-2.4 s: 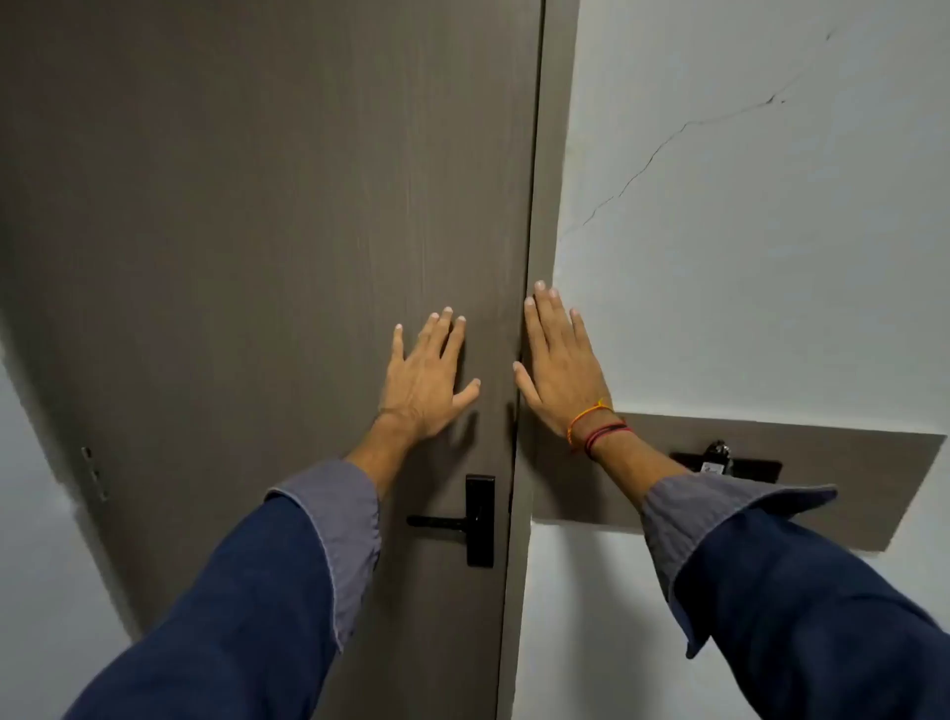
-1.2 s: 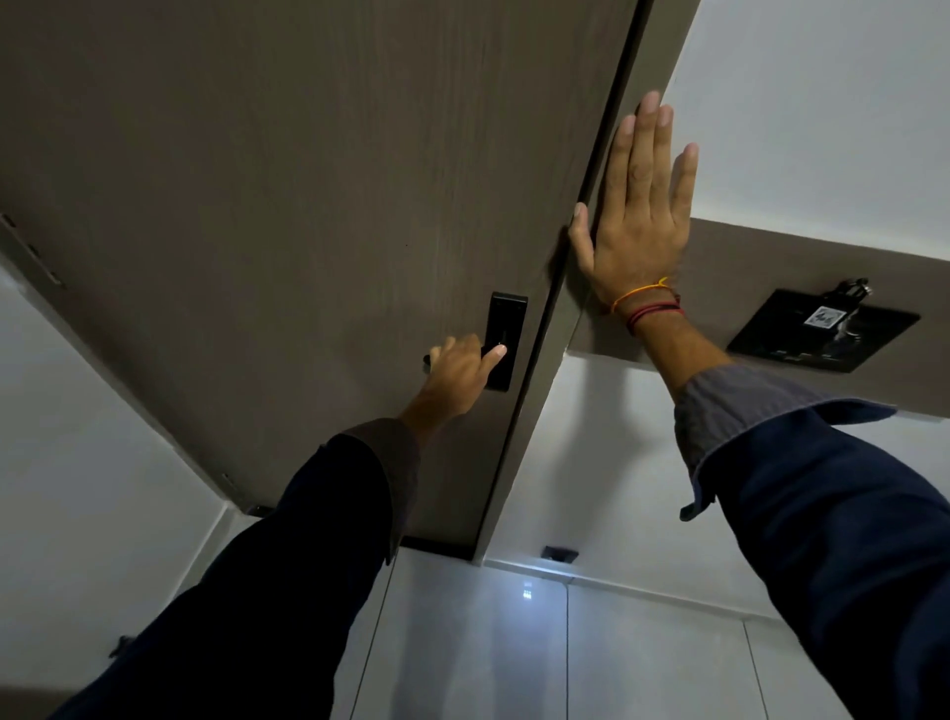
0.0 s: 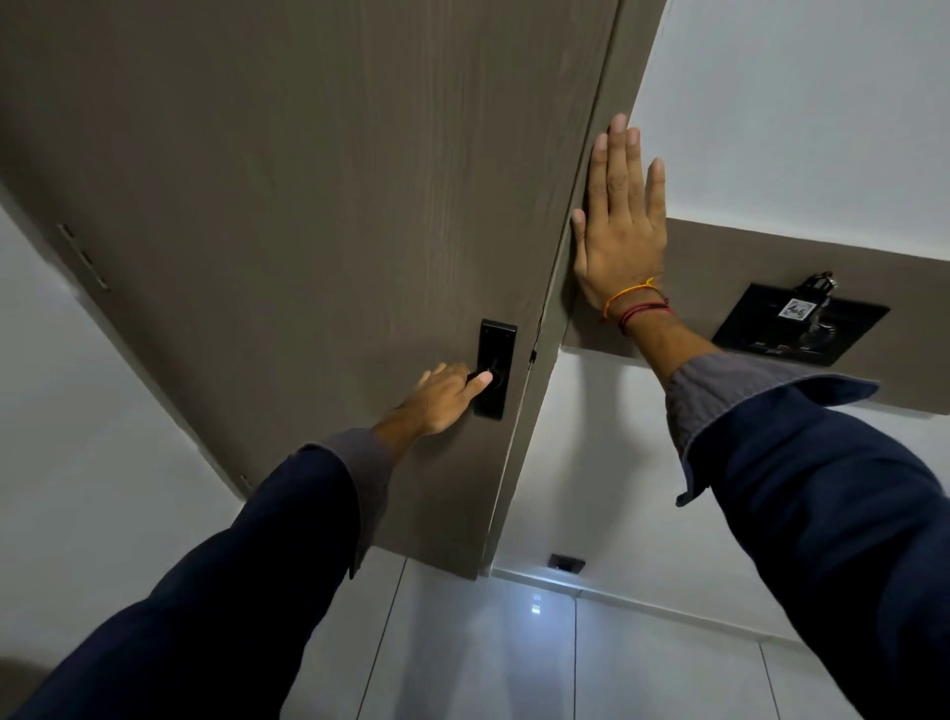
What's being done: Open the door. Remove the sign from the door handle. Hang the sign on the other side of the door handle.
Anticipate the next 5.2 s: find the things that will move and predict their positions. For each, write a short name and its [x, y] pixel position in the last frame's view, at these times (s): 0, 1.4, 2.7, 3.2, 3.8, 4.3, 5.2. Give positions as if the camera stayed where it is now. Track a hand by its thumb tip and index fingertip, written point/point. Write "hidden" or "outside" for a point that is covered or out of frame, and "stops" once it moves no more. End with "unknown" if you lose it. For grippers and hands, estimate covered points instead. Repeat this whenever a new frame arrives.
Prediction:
brown wooden door with black handle: [334, 252] [331, 320] [305, 406] [288, 404] [266, 410] stops
white do-not-disturb hanger sign: hidden [527, 493] [467, 532] [398, 453] [553, 432] [827, 487] outside
left hand: [484, 375]/[464, 398] [498, 403]/[412, 359] [420, 433]/[292, 389] [395, 426]/[321, 373] [570, 417]/[504, 402] [817, 473]/[811, 477] outside
right hand: [588, 199]/[616, 136] [501, 325]/[495, 263] [422, 457]/[391, 466] [385, 398]/[343, 389] [564, 330]/[536, 330] [895, 421]/[898, 401] outside

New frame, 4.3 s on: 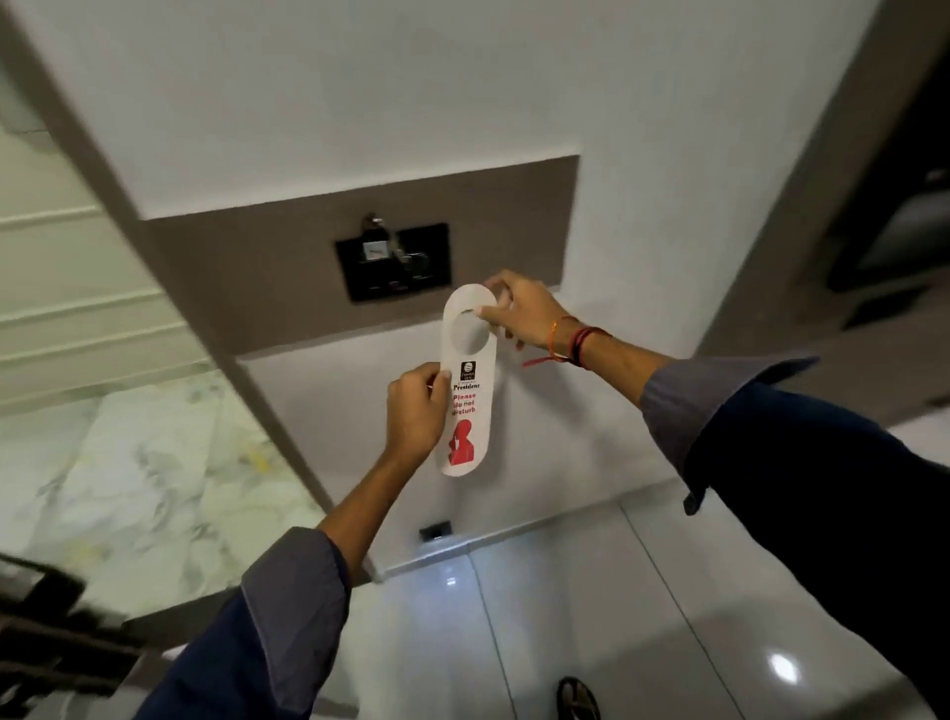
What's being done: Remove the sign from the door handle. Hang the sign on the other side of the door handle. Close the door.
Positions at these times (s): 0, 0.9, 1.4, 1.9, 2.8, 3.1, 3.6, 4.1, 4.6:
brown wooden door with black handle: [52, 653] [52, 653] [52, 653] [52, 653] [52, 653] [52, 653] outside outside outside
white do-not-disturb hanger sign: [466, 380] [790, 402] [775, 403] [783, 392] hidden hidden hidden hidden hidden
left hand: [449, 373]/[455, 377] [772, 380]/[776, 389] [765, 387]/[765, 392] [783, 357]/[773, 358] [293, 325]/[253, 261] outside outside [13, 439]/outside [151, 450]/[132, 448]
right hand: [480, 308]/[489, 291] [818, 396]/[821, 398] [804, 402]/[796, 402] [798, 375]/[797, 371] [364, 293]/[341, 250] [132, 332]/[98, 244] [130, 310]/[102, 219] [159, 287]/[126, 209] [73, 329]/outside

